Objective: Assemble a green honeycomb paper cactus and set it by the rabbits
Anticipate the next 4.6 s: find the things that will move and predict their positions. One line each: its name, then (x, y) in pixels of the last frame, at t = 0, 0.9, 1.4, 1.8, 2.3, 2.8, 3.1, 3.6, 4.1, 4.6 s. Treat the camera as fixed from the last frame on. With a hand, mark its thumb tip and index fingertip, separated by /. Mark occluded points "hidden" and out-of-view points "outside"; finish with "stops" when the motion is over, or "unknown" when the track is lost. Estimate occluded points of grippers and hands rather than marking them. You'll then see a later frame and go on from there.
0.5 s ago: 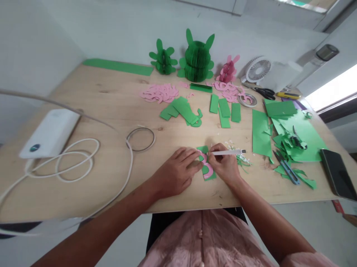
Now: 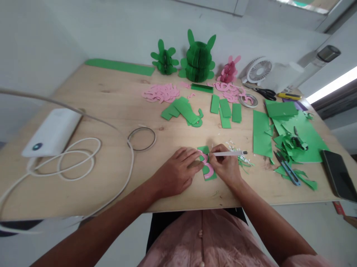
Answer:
white pen: (229, 154) (230, 153) (235, 152) (223, 180) (218, 187) (218, 187) (218, 187) (220, 183) (222, 180) (237, 158)
right hand: (212, 155)/(212, 157) (212, 156)/(212, 157) (214, 151)/(213, 151) (210, 165)/(202, 158) (208, 169)/(202, 161) (208, 170)/(203, 161) (208, 169)/(204, 162) (209, 167)/(204, 161) (210, 167)/(204, 160) (216, 156)/(215, 152)

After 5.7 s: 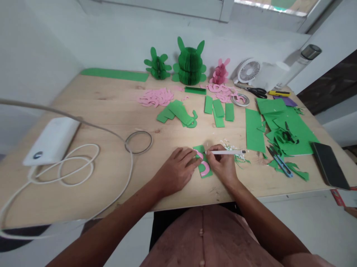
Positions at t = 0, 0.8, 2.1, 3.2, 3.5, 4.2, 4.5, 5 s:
right hand: (208, 153)/(208, 154) (208, 154)/(207, 156) (208, 155)/(208, 157) (208, 156)/(208, 158) (208, 156)/(209, 158) (208, 157)/(209, 159) stops

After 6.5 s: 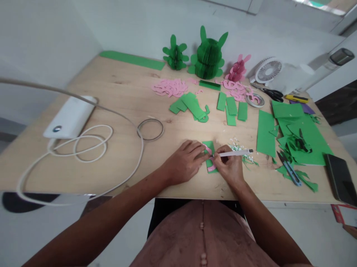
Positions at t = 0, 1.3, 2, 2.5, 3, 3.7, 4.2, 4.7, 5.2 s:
white pen: (234, 153) (236, 154) (240, 155) (236, 156) (236, 156) (235, 156) (236, 157) (238, 158) (240, 161)

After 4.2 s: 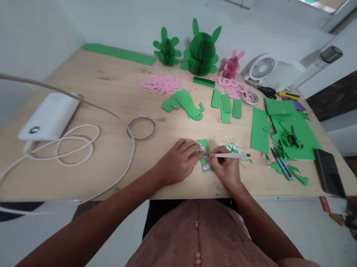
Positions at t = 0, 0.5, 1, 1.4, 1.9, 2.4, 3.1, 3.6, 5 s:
white pen: (231, 155) (233, 156) (235, 159) (236, 159) (236, 161) (237, 162) (238, 163) (228, 192) (223, 197)
right hand: (213, 155)/(213, 158) (213, 155)/(214, 159) (215, 157)/(215, 161) (216, 158)/(215, 161) (217, 159)/(216, 162) (217, 160)/(216, 163) (219, 161)/(218, 164) (213, 172)/(205, 165) (210, 175)/(203, 168)

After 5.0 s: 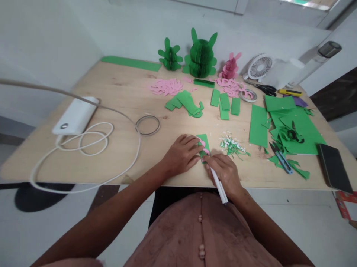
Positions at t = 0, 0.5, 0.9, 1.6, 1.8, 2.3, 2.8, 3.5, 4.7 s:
white pen: (219, 185) (219, 185) (218, 185) (239, 162) (236, 158) (228, 165) (232, 167) (226, 167) (226, 168)
right hand: (207, 165)/(201, 159) (207, 165)/(201, 159) (207, 166)/(201, 159) (219, 156)/(218, 152) (217, 154)/(217, 156) (213, 157)/(208, 154) (212, 161)/(210, 160) (207, 164)/(206, 164) (208, 163)/(206, 165)

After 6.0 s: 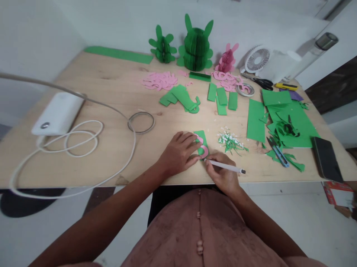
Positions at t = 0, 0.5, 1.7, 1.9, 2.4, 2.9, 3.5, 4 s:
white pen: (226, 165) (228, 166) (233, 165) (234, 167) (226, 167) (225, 167) (230, 166) (231, 165)
right hand: (208, 160)/(206, 163) (210, 160)/(208, 162) (214, 158)/(213, 159) (214, 159)/(212, 160) (208, 161)/(205, 164) (207, 161)/(205, 163) (212, 159)/(210, 161) (213, 158)/(211, 161)

